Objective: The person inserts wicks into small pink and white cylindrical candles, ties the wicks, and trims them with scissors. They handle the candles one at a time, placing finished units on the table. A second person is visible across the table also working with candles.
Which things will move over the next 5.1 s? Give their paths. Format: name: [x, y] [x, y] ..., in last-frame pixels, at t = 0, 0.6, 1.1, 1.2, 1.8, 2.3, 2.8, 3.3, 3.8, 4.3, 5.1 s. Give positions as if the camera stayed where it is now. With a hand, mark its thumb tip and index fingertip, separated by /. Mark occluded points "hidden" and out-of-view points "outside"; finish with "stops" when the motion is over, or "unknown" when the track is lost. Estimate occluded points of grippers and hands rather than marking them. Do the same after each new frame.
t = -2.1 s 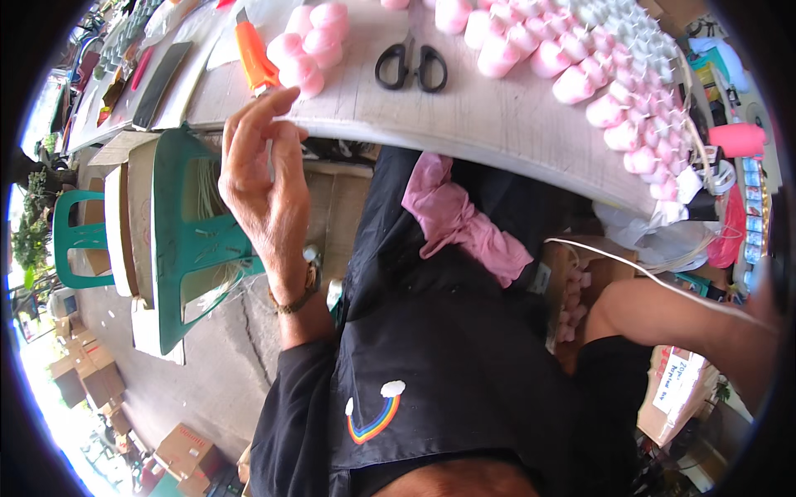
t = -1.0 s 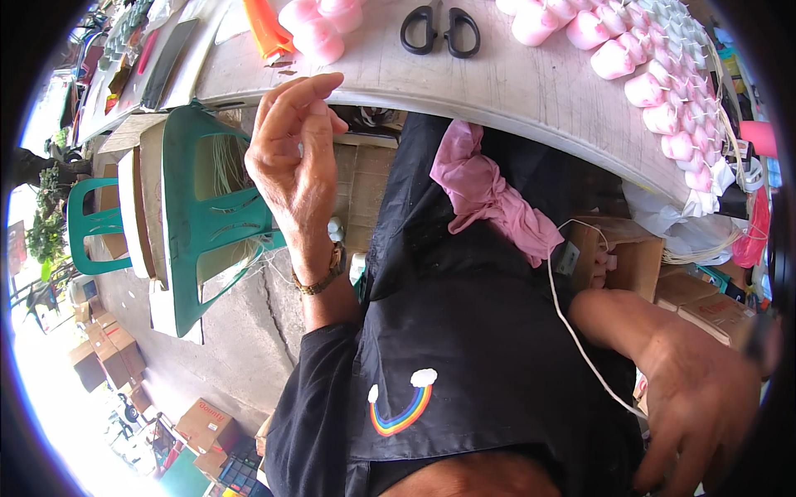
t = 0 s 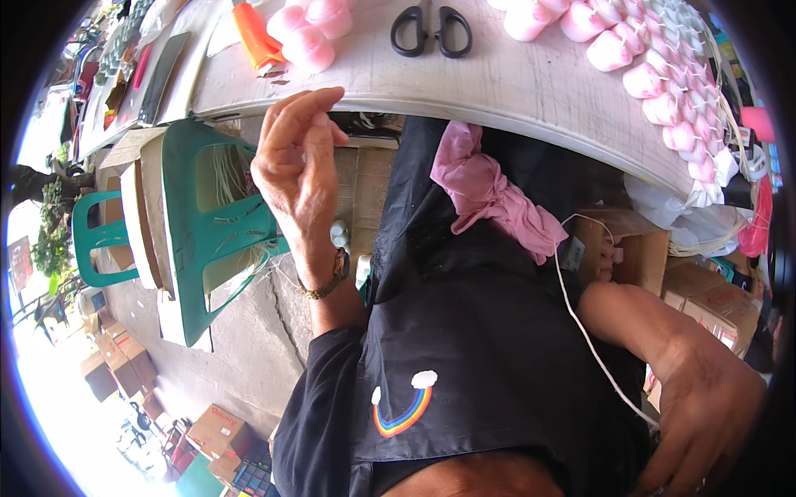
white wick string: [578, 326] [523, 216] [519, 178] [515, 178] [512, 155] [499, 162] [498, 169] [517, 169] [520, 174] [510, 173] [495, 150]
small pink candle: [308, 48] [313, 46] [421, 128] [444, 134] [472, 135] [462, 128] [469, 136] [468, 138] [471, 139] [464, 134] [442, 127]
left hand: [322, 113]/[335, 91] [342, 53]/[279, 36] [361, 120]/[427, 90] [394, 124]/[453, 102] [431, 124]/[471, 110] [416, 122]/[460, 105] [424, 123]/[463, 107] [426, 124]/[465, 107] [428, 126]/[469, 113] [431, 127]/[460, 109] [423, 131]/[435, 96]

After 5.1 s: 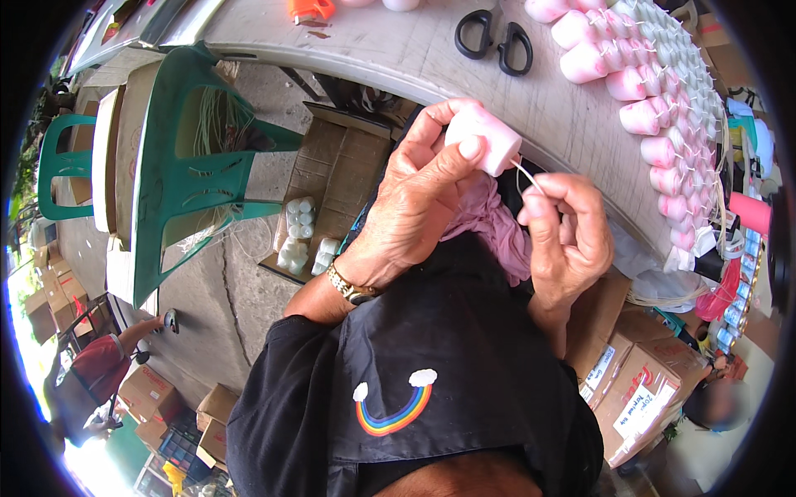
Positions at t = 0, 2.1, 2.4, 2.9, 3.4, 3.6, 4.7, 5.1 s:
white wick string: [527, 178] [526, 209] [528, 192] [525, 217] [518, 264] [515, 282] [495, 227] [508, 190]
small pink candle: [485, 139] [514, 136] [515, 145] [491, 215] [483, 261] [494, 245] [447, 218] [450, 218]
small pink candle: outside outside outside outside outside outside [427, 87] [479, 157]
left hand: [472, 138]/[481, 105] [529, 178]/[512, 122] [524, 186]/[507, 129] [476, 251]/[519, 164] [496, 449]/[559, 451] outside [396, 87]/[423, 44] [438, 133]/[496, 126]
right hand: [524, 190]/[544, 180] [555, 181]/[548, 170] [547, 169]/[541, 154] [564, 206]/[552, 195] [622, 382]/[644, 365] [638, 373]/[654, 338] [535, 204]/[541, 199] [514, 189]/[522, 185]

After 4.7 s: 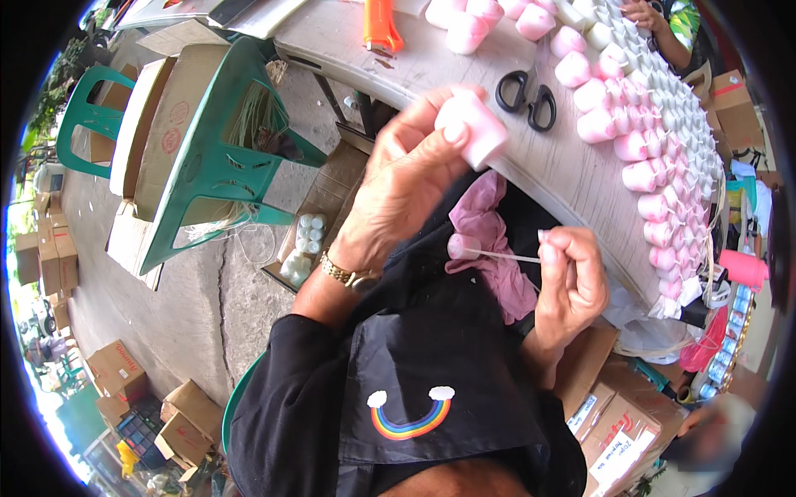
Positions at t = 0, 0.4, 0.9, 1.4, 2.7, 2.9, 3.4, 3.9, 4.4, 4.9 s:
white wick string: [507, 256] [523, 225] [511, 224] [511, 220] [488, 273] [481, 277] [485, 275] [473, 283] [518, 229] [524, 248]
small pink candle: [473, 129] [501, 195] [492, 190] [495, 198] [480, 187] [489, 196] [495, 200] [492, 209] [498, 236] [492, 263]
left hand: [454, 125]/[474, 93] [474, 170]/[519, 171] [478, 189]/[497, 156] [471, 178]/[506, 174] [471, 188]/[480, 152] [482, 197]/[489, 160] [497, 208]/[494, 160] [503, 236]/[488, 152] [489, 257]/[515, 187] [478, 276]/[506, 258]
right hand: [543, 240]/[549, 236] [527, 225]/[535, 222] [519, 227]/[526, 223] [520, 222]/[527, 220] [512, 226]/[513, 208] [504, 222]/[515, 211] [510, 224]/[516, 221] [522, 221]/[528, 211] [527, 224]/[525, 217] unknown

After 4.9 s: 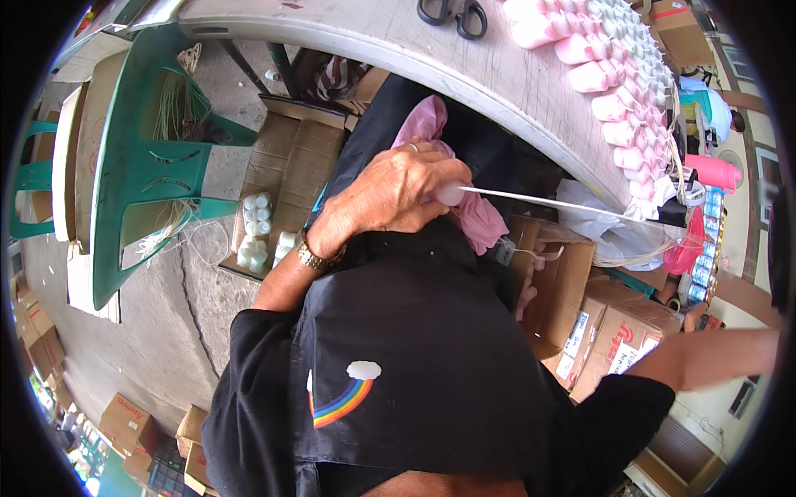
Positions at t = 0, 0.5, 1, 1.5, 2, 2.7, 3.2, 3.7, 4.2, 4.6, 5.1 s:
white wick string: [480, 158] [491, 177] [500, 195] [480, 134] [499, 153] [512, 86] [511, 94] [497, 99] [571, 164] [569, 162] [571, 178]
small pink candle: [449, 193] [442, 203] [456, 176] stops
small pink candle: hidden outside outside [450, 106] [451, 109] [199, 35] [233, 20] [236, 28] outside outside outside
left hand: [436, 208]/[463, 181] [453, 184]/[475, 151] outside [412, 76]/[452, 78] [409, 76]/[462, 85] [212, 12]/[218, 3] [242, 3]/outside [254, 3]/outside outside outside outside

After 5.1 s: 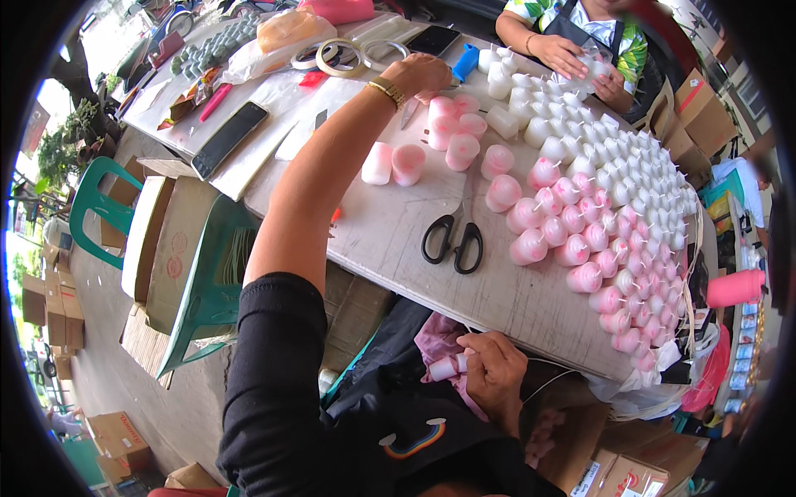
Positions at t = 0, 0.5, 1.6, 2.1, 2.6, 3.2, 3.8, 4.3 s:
white wick string: [547, 379] [545, 380] [543, 378] [544, 376] [544, 375] [534, 370] [455, 326] [446, 335]
small pink candle: [427, 94] hidden hidden hidden hidden hidden hidden [467, 80]
dark blue-handled scissors: [427, 83] [425, 87] [392, 81] [354, 83] [354, 83] [354, 83] hidden hidden
left hand: [423, 94]/[428, 86] [424, 88]/[416, 81] [419, 31]/[418, 21] [409, 91]/[417, 85] [411, 89]/[414, 86] [437, 102]/[436, 96] [429, 98]/[429, 92] [471, 92]/[478, 83]
right hand: [472, 351]/[466, 340] [474, 348]/[466, 339] [469, 347]/[460, 338] [467, 348]/[459, 338] [464, 346]/[457, 337] [461, 347]/[453, 337] [461, 345]/[452, 338] [456, 348]/[446, 345]

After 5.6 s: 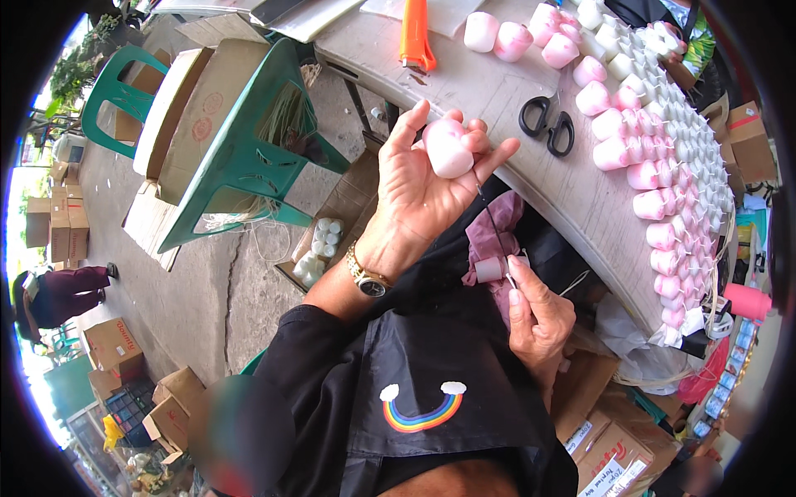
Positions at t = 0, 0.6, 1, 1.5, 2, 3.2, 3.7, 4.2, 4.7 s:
white wick string: [572, 283] [575, 280] [572, 277] [569, 269] [589, 268] [540, 191] [522, 204] [526, 209] [521, 212]
small pink candle: [448, 148] [468, 155] [472, 162] [499, 187] [379, 117] [464, 173] [501, 193] [498, 187] [496, 184]
thin dark metal rod: [493, 224] [500, 219] [495, 207] hidden hidden [575, 96] stops
left hand: [424, 107]/[460, 118] [492, 175]/[485, 115] [472, 171]/[485, 133] [496, 202]/[522, 194] [392, 122]/[393, 91] [479, 191]/[471, 144] [506, 215]/[515, 167] [512, 211]/[511, 146] [473, 158]/[522, 172]
right hand: [516, 290]/[513, 259] [521, 289]/[523, 255] [519, 281]/[518, 244] [514, 264]/[514, 229] [539, 249]/[540, 219] [558, 195]/[551, 182] [528, 207]/[537, 200] [535, 211]/[541, 208] [527, 210]/[533, 209]

